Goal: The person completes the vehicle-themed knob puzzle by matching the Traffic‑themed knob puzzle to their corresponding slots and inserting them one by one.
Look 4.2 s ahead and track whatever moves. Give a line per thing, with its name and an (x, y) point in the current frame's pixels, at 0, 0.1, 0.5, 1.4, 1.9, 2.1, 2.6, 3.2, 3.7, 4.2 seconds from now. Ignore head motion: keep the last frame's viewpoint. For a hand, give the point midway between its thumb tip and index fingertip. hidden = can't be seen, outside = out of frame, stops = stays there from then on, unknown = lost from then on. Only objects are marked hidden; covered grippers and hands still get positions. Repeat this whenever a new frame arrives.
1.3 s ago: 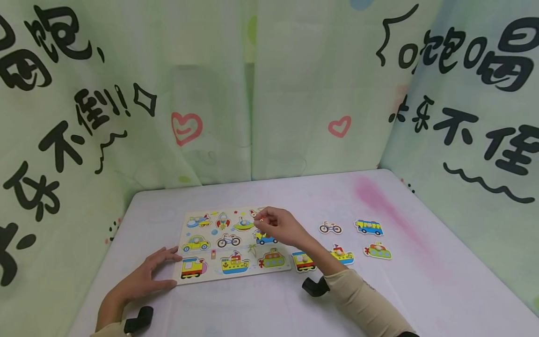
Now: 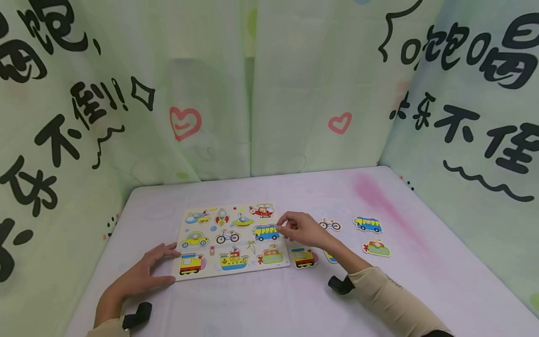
right hand: (284, 228) (286, 228) (294, 231) (314, 230) (324, 224) (327, 223) (331, 221) (332, 221) (330, 221) (324, 218)

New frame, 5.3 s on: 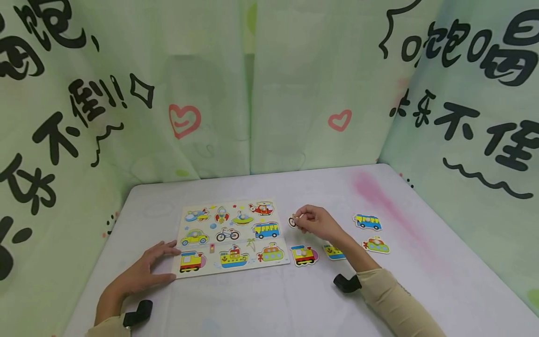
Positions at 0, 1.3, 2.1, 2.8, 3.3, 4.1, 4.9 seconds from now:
bicycle puzzle piece: (297, 221) (261, 228) (246, 225) (234, 230) (226, 231) (225, 235) (226, 236)
right hand: (301, 219) (268, 225) (253, 224) (241, 228) (234, 230) stops

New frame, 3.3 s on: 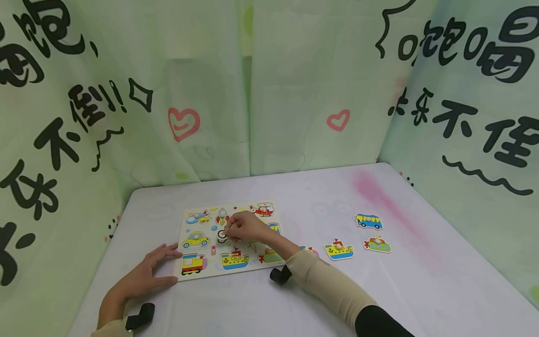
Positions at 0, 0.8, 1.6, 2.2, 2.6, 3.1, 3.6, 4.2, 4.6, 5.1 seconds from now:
right hand: (235, 232) (233, 234) (233, 234) (234, 230) (240, 228) (252, 228) (268, 225) (289, 223) (304, 224) (319, 227)

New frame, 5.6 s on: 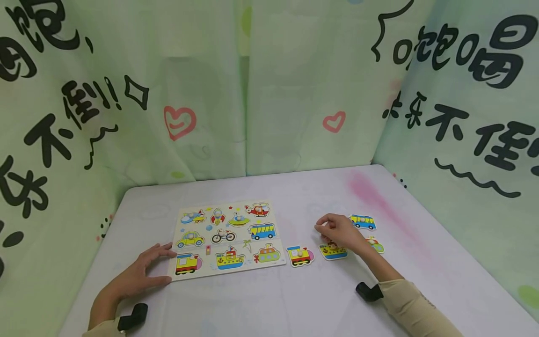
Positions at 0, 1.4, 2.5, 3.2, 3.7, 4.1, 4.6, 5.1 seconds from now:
blue and yellow bus puzzle piece: (363, 222) (363, 222) (361, 221) (360, 221) (360, 220) (358, 219) (351, 218) (344, 219)
right hand: (322, 227) (350, 221) (363, 221) (363, 220) (363, 220) (363, 218) (356, 216) (349, 217)

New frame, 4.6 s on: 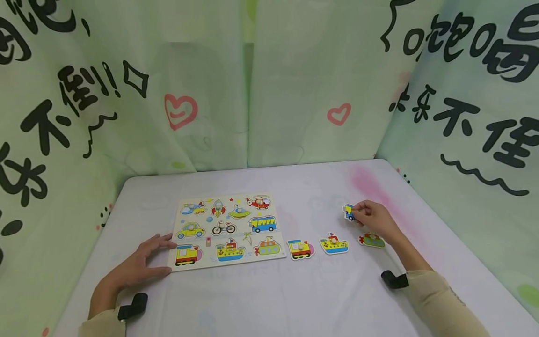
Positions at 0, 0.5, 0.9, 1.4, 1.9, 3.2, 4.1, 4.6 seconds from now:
blue and yellow bus puzzle piece: (354, 213) (346, 215) (337, 215) (320, 207) (307, 202) (278, 213) (267, 222) (264, 226)
right hand: (358, 211) (351, 213) (342, 213) (324, 206) (311, 201) (283, 210) (271, 218) (269, 223)

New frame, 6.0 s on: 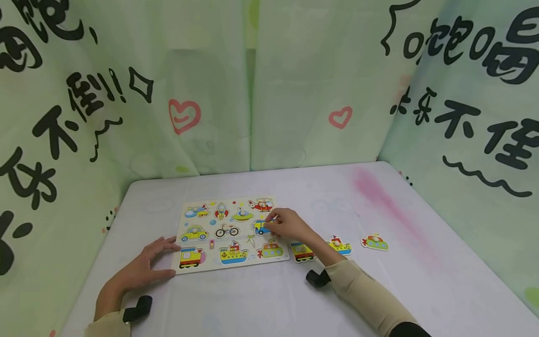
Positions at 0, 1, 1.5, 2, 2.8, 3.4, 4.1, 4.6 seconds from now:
red and yellow train puzzle piece: (303, 251) (303, 251) (303, 251) (303, 251) (304, 252) (303, 251) (300, 243) (289, 248)
right hand: (273, 223) (286, 231) (293, 235) (300, 240) (306, 247) (307, 247) (304, 241) (292, 245)

